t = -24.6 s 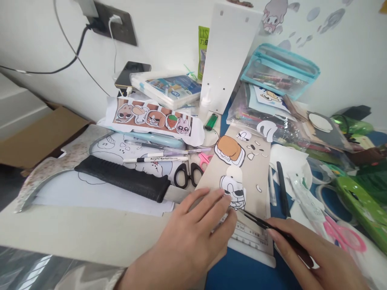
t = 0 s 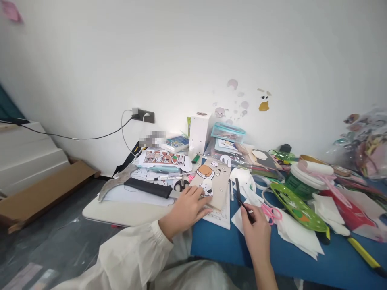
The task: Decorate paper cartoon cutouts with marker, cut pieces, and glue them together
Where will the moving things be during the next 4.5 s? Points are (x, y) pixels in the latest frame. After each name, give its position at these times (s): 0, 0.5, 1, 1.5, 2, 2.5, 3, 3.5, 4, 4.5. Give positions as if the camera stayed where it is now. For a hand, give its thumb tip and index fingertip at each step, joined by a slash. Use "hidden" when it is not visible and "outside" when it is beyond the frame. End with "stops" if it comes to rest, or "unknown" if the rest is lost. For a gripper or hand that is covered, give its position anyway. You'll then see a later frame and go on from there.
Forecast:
black tweezers: (247, 212) (252, 203) stops
tiny paper cutout piece: hidden hidden hidden hidden (220, 165) (221, 181) (220, 182) (220, 182) (216, 168) hidden
left hand: (211, 211)/(212, 200) (209, 210)/(211, 198) (210, 211)/(211, 199) (201, 200)/(205, 192) unknown
right hand: (242, 206)/(244, 206) (248, 200)/(253, 203) (233, 177)/(236, 176) (217, 170)/(218, 170) (223, 167)/(220, 167) (224, 181)/(223, 181) (226, 185)/(222, 184) (225, 186)/(223, 187) (216, 168)/(217, 171) (213, 173)/(215, 177)

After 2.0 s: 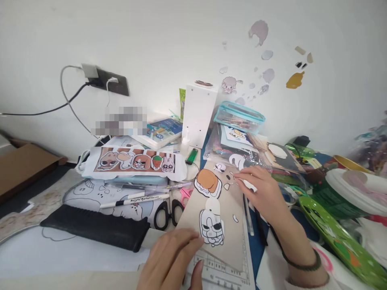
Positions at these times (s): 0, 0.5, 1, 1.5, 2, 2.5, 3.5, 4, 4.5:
tiny paper cutout piece: (234, 176) (234, 203) (233, 204) (233, 204) (224, 177) hidden hidden hidden hidden
right hand: (239, 180)/(233, 178) (241, 205)/(237, 201) (245, 212)/(239, 212) (244, 215)/(241, 219) (226, 179)/(227, 184) (222, 189)/(223, 194) (244, 177)/(246, 179) (240, 182)/(243, 183) (243, 180)/(245, 182)

